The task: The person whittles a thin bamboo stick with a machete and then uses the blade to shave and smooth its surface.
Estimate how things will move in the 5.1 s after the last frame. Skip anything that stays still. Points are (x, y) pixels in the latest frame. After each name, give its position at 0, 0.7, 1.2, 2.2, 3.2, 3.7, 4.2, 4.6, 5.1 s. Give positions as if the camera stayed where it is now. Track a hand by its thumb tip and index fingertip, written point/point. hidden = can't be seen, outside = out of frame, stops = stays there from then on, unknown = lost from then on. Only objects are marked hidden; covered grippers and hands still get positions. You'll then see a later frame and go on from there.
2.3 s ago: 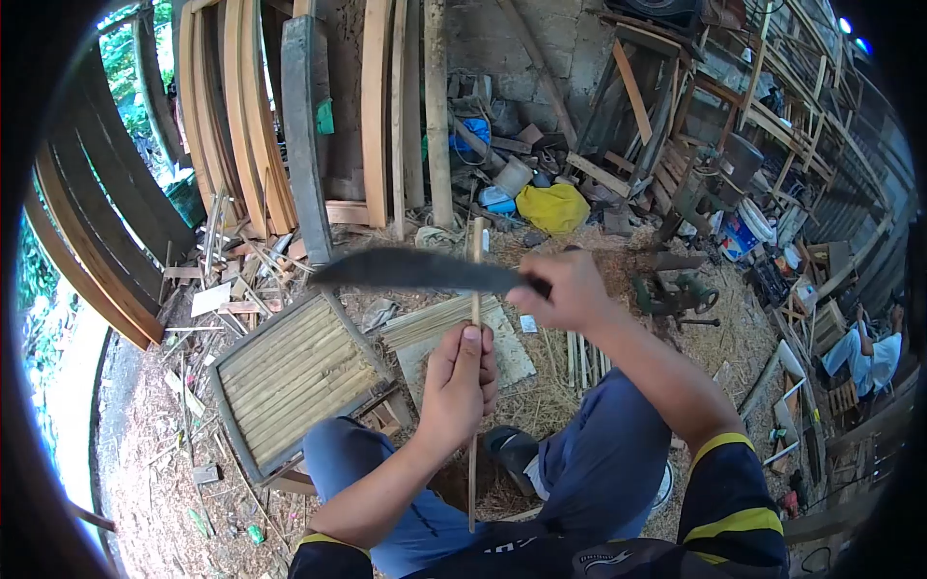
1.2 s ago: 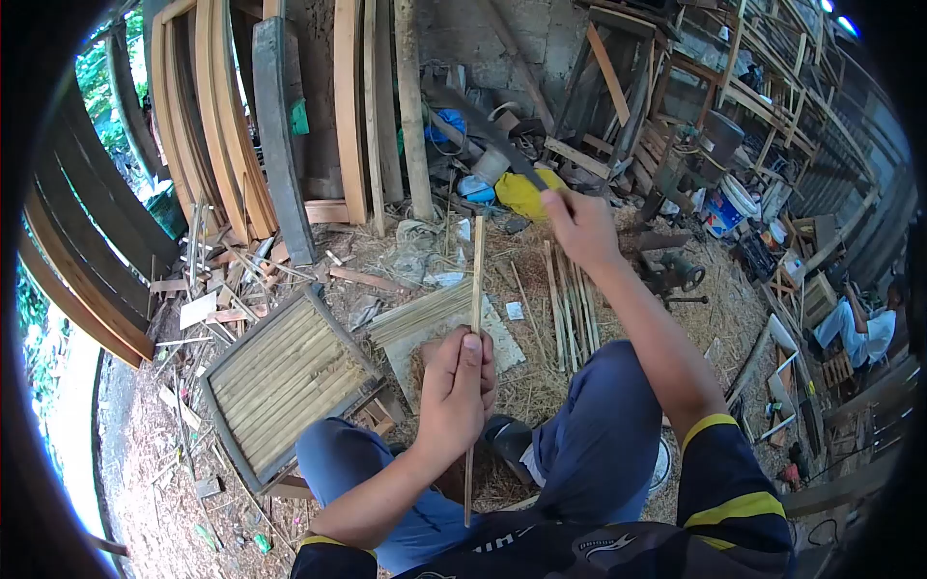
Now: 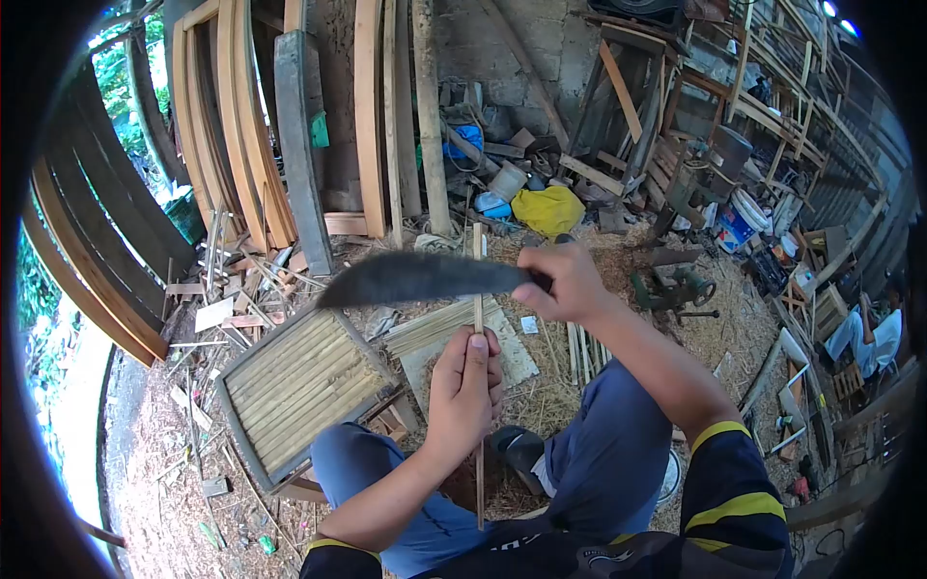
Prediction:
machete: (452, 276) (465, 221) (447, 281) (456, 316) (492, 191) (497, 188) (467, 279) (462, 323) (458, 308)
thin bamboo stick: (478, 326) (481, 326) (482, 321) (486, 338) (493, 335) (501, 337) (493, 327) (487, 342) (484, 332)
left hand: (481, 336)/(496, 354) (482, 335)/(500, 345) (479, 328)/(496, 339) (487, 330)/(496, 352) (493, 341)/(501, 356) (498, 347)/(510, 369) (494, 338)/(507, 359) (489, 338)/(502, 356) (488, 339)/(499, 356)
right hand: (506, 295)/(527, 278) (528, 261)/(543, 269) (512, 302)/(542, 285) (505, 323)/(536, 293) (538, 239)/(560, 240) (542, 247)/(566, 244) (522, 296)/(552, 273) (508, 331)/(544, 295) (509, 320)/(540, 287)

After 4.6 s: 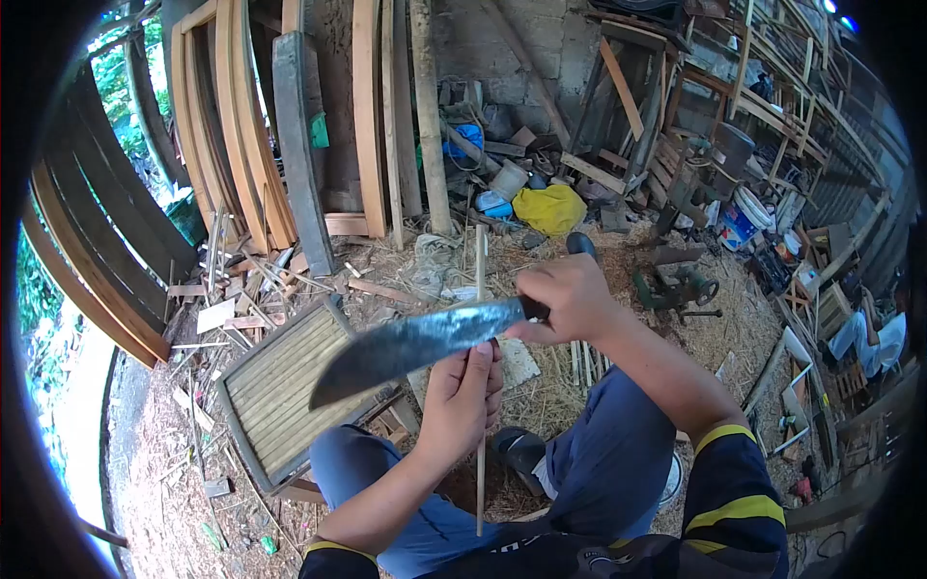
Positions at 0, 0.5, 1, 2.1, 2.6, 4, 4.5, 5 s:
machete: (456, 327) (452, 312) (458, 263) (451, 292) (452, 288) (489, 193) (484, 184) (484, 199)
thin bamboo stick: (481, 347) (477, 337) (477, 334) (471, 333) (469, 332) (488, 347) stops
left hand: (483, 343)/(496, 361) (482, 344)/(493, 362) (476, 345)/(490, 362) (476, 345)/(487, 359) (475, 346)/(484, 357) (493, 361)/(501, 379) (494, 364)/(503, 378) (485, 361)/(499, 381)
right hand: (503, 335)/(540, 298) (504, 324)/(536, 290) (519, 290)/(549, 271) (509, 307)/(544, 281) (509, 302)/(543, 281) (540, 248)/(566, 246) (539, 242)/(566, 243) (540, 257)/(564, 252)

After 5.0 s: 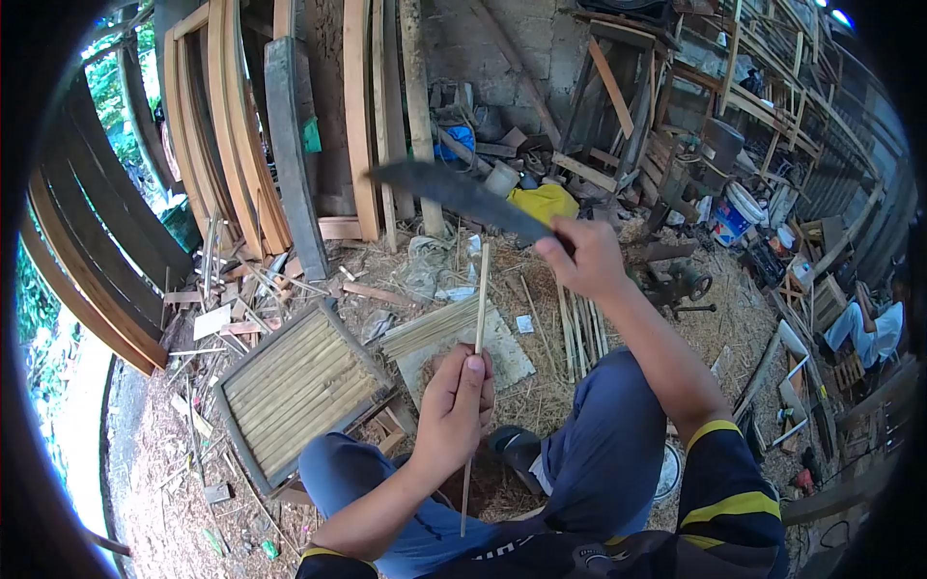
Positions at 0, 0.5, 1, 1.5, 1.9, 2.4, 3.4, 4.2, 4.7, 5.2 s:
machete: (472, 198) (454, 228) (456, 231) (446, 285) (457, 233) (463, 200) (440, 218) (425, 324) (437, 292) (433, 311)
thin bamboo stick: (478, 345) (474, 341) (467, 339) (468, 340) (467, 339) (462, 340) (454, 334) (457, 342) (463, 330) (460, 335)
left hand: (476, 356)/(490, 375) (472, 351)/(486, 372) (469, 351)/(480, 367) (470, 351)/(481, 366) (472, 353)/(482, 369) (463, 353)/(480, 362) (452, 342)/(466, 361) (456, 338)/(468, 354) stops
right hand: (527, 254)/(552, 248) (517, 270)/(543, 254) (518, 268)/(545, 261) (506, 299)/(534, 277) (516, 269)/(541, 259) (525, 253)/(546, 256) (509, 267)/(528, 271) (473, 340)/(516, 302) (492, 306)/(529, 282) (485, 316)/(521, 292)

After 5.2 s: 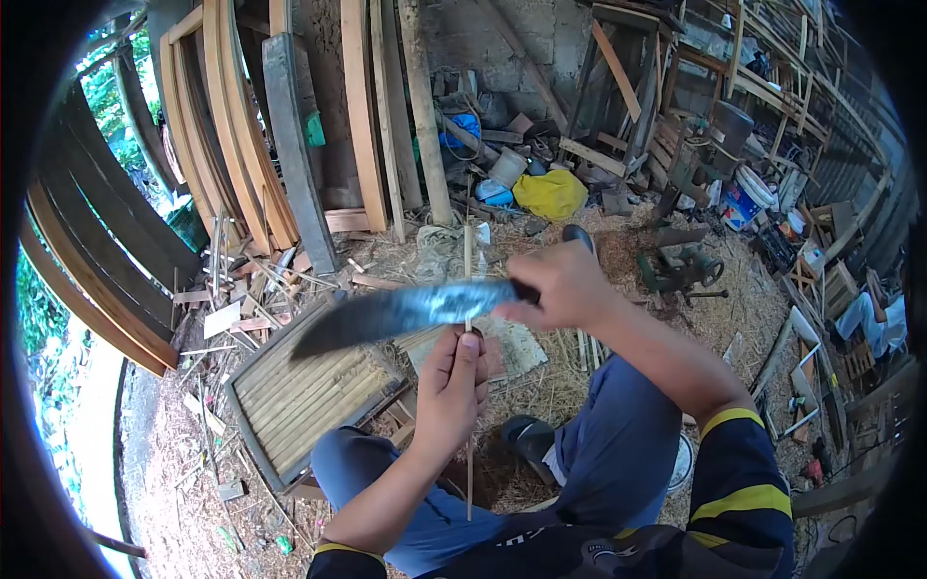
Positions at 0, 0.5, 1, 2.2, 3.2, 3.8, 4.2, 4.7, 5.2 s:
machete: (440, 304) (436, 317) (437, 319) (449, 258) (442, 310) (476, 178) (472, 177) (463, 189) (470, 196)
right hand: (493, 308)/(531, 282) (488, 317)/(529, 290) (487, 323)/(526, 291) (503, 276)/(545, 257) (495, 306)/(532, 280) (529, 237)/(559, 239) (523, 235)/(552, 236) (525, 236)/(560, 236) (526, 241)/(559, 236)

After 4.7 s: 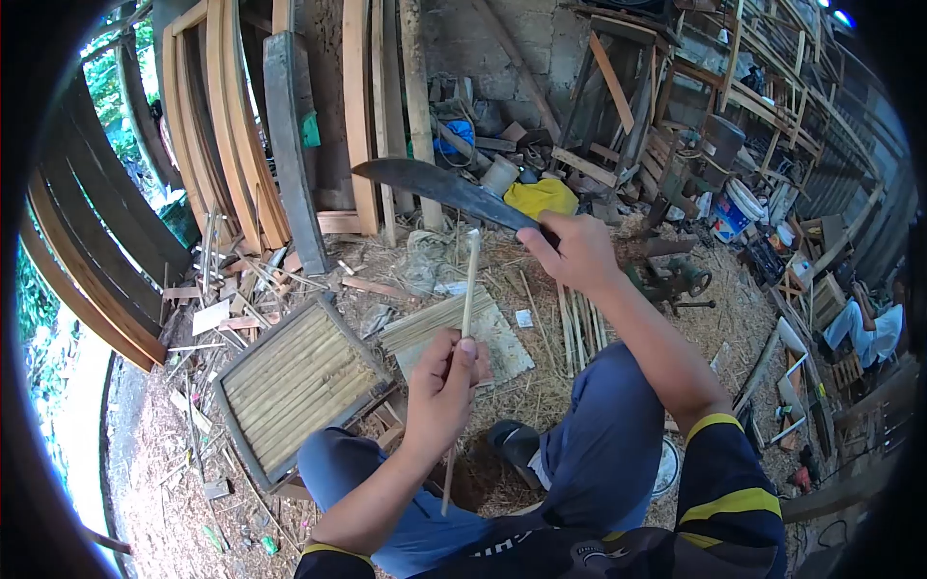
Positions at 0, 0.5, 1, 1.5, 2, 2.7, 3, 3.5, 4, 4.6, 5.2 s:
machete: (458, 194) (465, 201) (470, 183) (455, 216) (461, 192) (436, 252) (427, 313) (468, 181) (448, 209) (432, 250) (435, 259)
left hand: (469, 340)/(478, 357) (470, 340)/(475, 359) (456, 336)/(474, 355) (462, 339)/(475, 359) (465, 341)/(477, 363) (454, 334)/(466, 351) (457, 337)/(472, 345) (468, 346)/(476, 357) (465, 345)/(471, 353) (451, 336)/(466, 350) (455, 335)/(470, 357)
right hand: (517, 241)/(551, 242) (518, 246)/(550, 243) (526, 237)/(548, 242) (504, 255)/(535, 249) (515, 247)/(547, 247) (500, 280)/(533, 267) (477, 328)/(518, 291) (518, 236)/(548, 242) (509, 253)/(544, 250) (497, 280)/(530, 267) (492, 287)/(525, 269)

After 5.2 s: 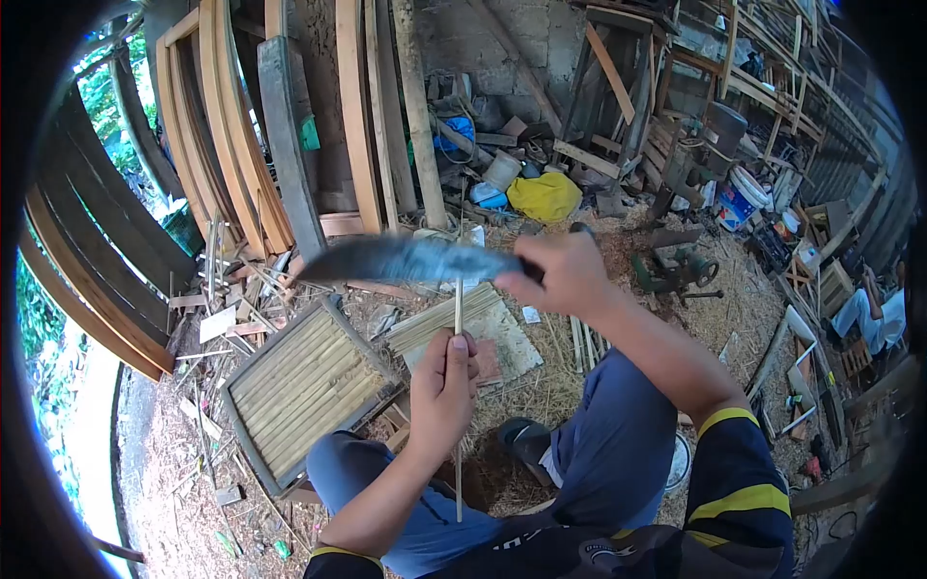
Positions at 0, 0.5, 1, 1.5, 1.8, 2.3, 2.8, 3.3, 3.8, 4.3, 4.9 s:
machete: (435, 261) (433, 256) (434, 286) (435, 305) (448, 222) (439, 260) (440, 306) (436, 323) (436, 307) (437, 288) (440, 301)
right hand: (494, 287)/(528, 266) (498, 282)/(532, 266) (489, 305)/(526, 282) (486, 314)/(524, 287) (507, 260)/(544, 255) (497, 286)/(532, 267) (493, 312)/(531, 283) (487, 320)/(526, 290) (483, 305)/(522, 279) (489, 306)/(530, 277) (487, 302)/(520, 276)

